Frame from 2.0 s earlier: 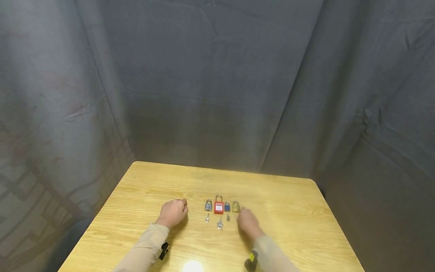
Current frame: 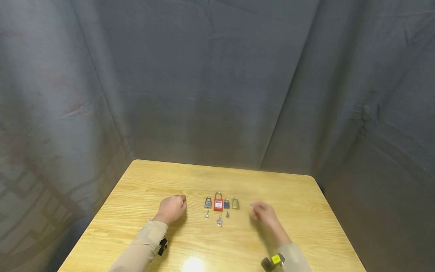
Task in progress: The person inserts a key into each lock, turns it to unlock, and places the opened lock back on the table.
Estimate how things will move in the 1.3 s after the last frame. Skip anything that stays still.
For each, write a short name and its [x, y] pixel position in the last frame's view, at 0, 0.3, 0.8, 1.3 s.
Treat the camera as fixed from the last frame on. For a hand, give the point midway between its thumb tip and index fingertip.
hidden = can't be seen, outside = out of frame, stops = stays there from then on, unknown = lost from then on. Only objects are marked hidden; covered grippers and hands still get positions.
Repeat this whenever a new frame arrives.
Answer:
left hand: [186, 206] [186, 206] [186, 207] [196, 201]

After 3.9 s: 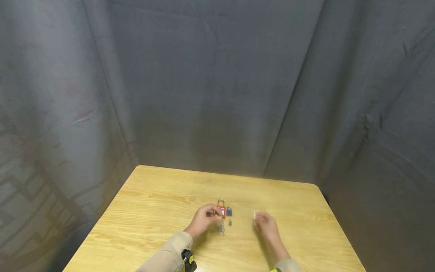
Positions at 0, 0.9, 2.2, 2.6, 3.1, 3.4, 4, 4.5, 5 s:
silver key for the brass padlock: [254, 215] [253, 215] [253, 215] [251, 215] [252, 216] [252, 215] [234, 219] [224, 220] [225, 218]
left hand: [223, 219] [220, 213] [224, 211] [222, 209] [225, 209] stops
right hand: [259, 218] [257, 217] [257, 218] [256, 219] [256, 219] [256, 219] [237, 223] [228, 224] [229, 223]

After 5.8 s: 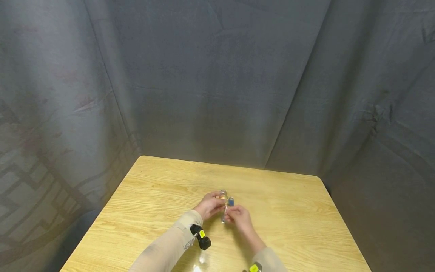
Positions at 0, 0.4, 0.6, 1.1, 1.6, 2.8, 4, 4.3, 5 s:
right hand: [229, 212] [230, 211] [229, 210] [229, 208] [226, 212] [227, 209] [227, 209] [232, 201] [226, 195]

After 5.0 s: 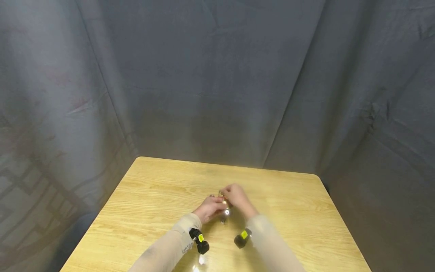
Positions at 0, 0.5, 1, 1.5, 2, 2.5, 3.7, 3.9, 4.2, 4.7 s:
brass padlock: [225, 201] [224, 201] [225, 202] [226, 202] [225, 202] [223, 203] [226, 204] [228, 205] [229, 206] [232, 206]
right hand: [224, 195] [224, 195] [231, 193] [233, 196] [239, 194] [256, 195] [266, 200] stops

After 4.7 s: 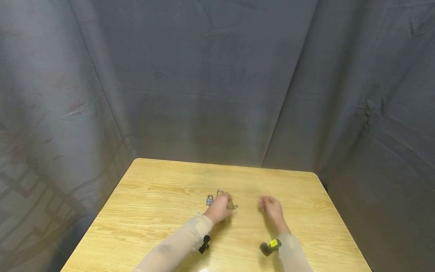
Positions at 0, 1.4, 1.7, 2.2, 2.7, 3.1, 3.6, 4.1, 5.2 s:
brass padlock: [231, 206] [244, 214] [245, 215] [244, 215] [242, 217] [240, 207] [239, 207] [239, 207] hidden
left hand: [233, 209] [243, 219] [243, 222] [244, 225] [243, 227] [242, 220] [239, 216] [210, 199] [199, 203]
right hand: [266, 200] [266, 201] [266, 200] [266, 201] [265, 200] [266, 200] [265, 200] [264, 202] [234, 215]

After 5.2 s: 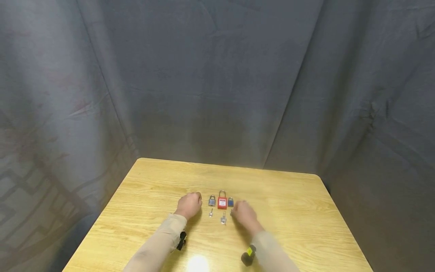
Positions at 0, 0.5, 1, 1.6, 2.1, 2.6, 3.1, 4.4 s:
small key for the blue padlock: [232, 213] hidden hidden [235, 207] [237, 206] [239, 207] [239, 206] [247, 207]
left hand: [201, 203] [202, 203] [201, 203] [201, 203] [201, 203] [201, 203] [203, 203] [228, 205]
right hand: [236, 215] [234, 217] [235, 221] [238, 209] [240, 209] [240, 209] [243, 208] [249, 211]

